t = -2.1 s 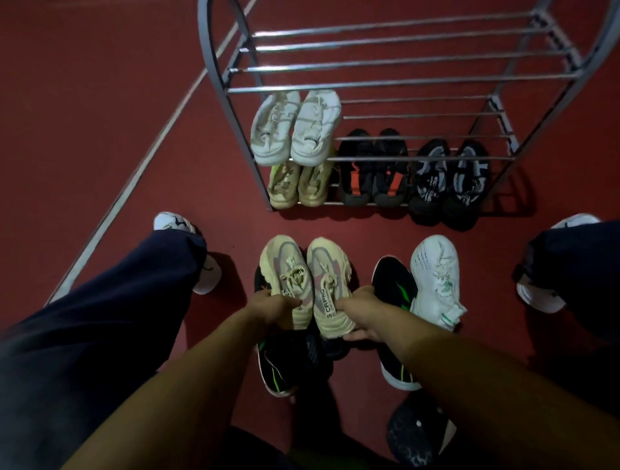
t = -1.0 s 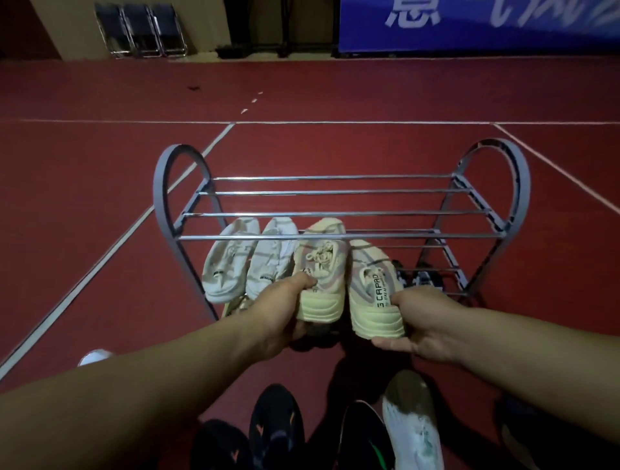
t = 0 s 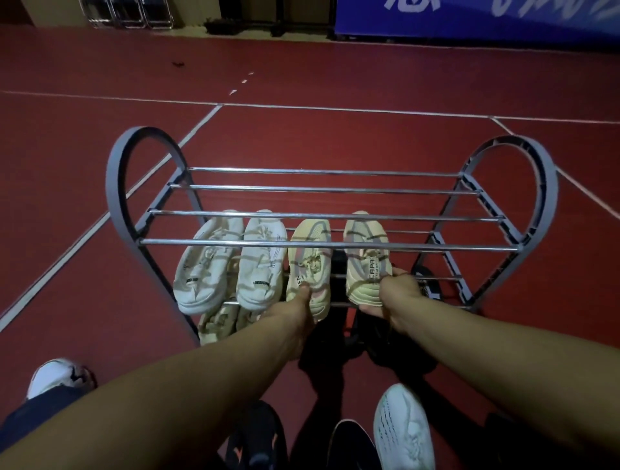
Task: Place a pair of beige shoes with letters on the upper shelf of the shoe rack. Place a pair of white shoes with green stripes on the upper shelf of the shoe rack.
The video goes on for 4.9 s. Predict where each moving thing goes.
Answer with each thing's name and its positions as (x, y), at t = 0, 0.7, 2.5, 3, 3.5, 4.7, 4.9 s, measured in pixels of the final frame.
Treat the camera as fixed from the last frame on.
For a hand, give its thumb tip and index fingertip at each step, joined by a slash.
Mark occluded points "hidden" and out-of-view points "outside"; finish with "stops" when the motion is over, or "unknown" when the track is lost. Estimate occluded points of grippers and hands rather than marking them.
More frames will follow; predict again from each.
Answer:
beige sneaker with letters: (367, 262) (354, 264) stops
white sneaker with green stripes: (403, 432) (403, 432) (390, 405) outside outside (241, 455) (234, 447)
white sneaker with green stripes: outside outside outside outside outside (377, 434) (355, 465)
left hand: (311, 283)/(310, 304) (318, 330)/(321, 340) outside outside outside outside outside
right hand: (383, 280)/(378, 271) (368, 305)/(379, 288) outside/(387, 457) unknown

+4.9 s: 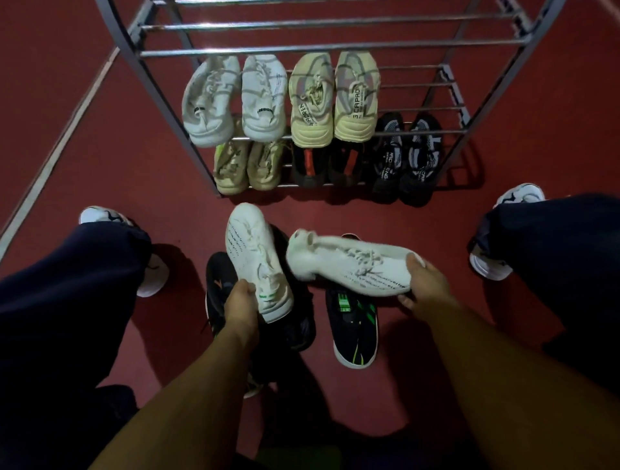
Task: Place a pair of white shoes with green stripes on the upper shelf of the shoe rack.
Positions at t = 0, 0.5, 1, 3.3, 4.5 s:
white sneaker with green stripes: (259, 262) (293, 272) (293, 266) (410, 92) (404, 82)
white sneaker with green stripes: (355, 265) (352, 258) (354, 250) (455, 84) (451, 99)
left hand: (258, 288)/(268, 289) (282, 288)/(293, 292) (296, 282)/(305, 284) (400, 102)/(392, 119) (367, 139)/(368, 108)
right hand: (407, 254)/(402, 255) (321, 284)/(322, 289) (311, 271)/(316, 284) (429, 145)/(445, 87) (386, 148)/(383, 86)

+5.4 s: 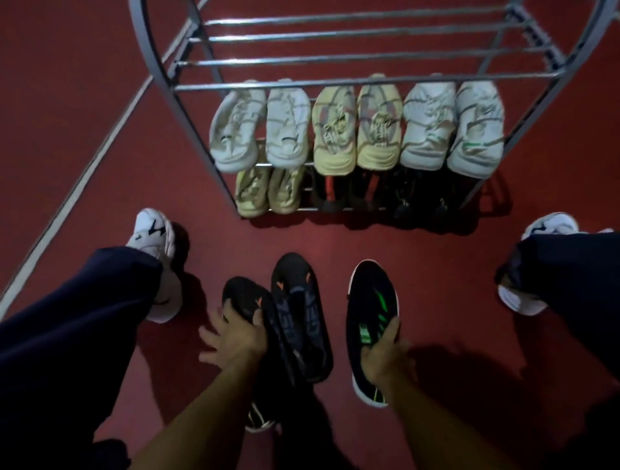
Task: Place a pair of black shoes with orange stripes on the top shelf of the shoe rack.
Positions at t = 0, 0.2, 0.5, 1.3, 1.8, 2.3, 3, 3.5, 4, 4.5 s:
black sneaker with orange stripes: (260, 334) (258, 337) (288, 323) (293, 315) (336, 283) (370, 277) (364, 287) (350, 276) (328, 56) (353, 11)
black sneaker with orange stripes: (301, 315) (301, 315) (301, 315) (301, 315) (301, 315) (326, 299) (334, 286) (317, 305) (279, 152) (229, 25)
black sneaker with green stripes: (373, 329) (361, 328) (371, 326) (386, 332) stops
left hand: (260, 309)/(231, 303) (262, 315)/(219, 336) (273, 294)/(283, 305) (299, 340)/(300, 344) (328, 300)/(337, 305) (314, 340)/(308, 345) (337, 318)/(352, 339) (315, 285)/(326, 310) (275, 139)/(302, 154) (206, 24)/(231, 35)
right hand: (364, 345)/(400, 319) (370, 336)/(393, 322) (382, 323)/(391, 328) (326, 338)/(346, 363) (357, 283)/(342, 307) (358, 305)/(361, 296) (364, 291)/(363, 297) (357, 276)/(344, 297) (334, 46)/(325, 91) outside/(357, 15)

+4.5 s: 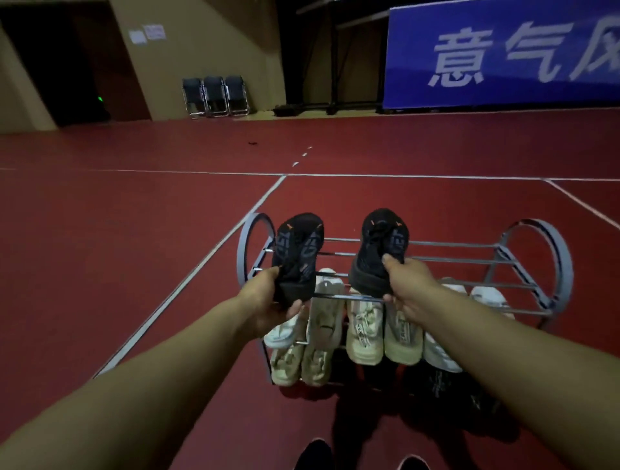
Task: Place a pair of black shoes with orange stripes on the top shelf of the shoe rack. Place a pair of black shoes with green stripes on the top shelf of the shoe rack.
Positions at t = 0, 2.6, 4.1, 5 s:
black sneaker with orange stripes: (379, 252) (324, 258) stops
black sneaker with orange stripes: (296, 257) (281, 261) stops
black sneaker with green stripes: (315, 455) outside (357, 381) (403, 289)
black sneaker with green stripes: (413, 463) outside (446, 398) (468, 264)
left hand: (286, 272)/(300, 277) outside (343, 335)/(340, 345) (374, 282)/(389, 287)
right hand: (384, 254)/(382, 262) outside (436, 350)/(453, 375) (479, 268)/(475, 271)

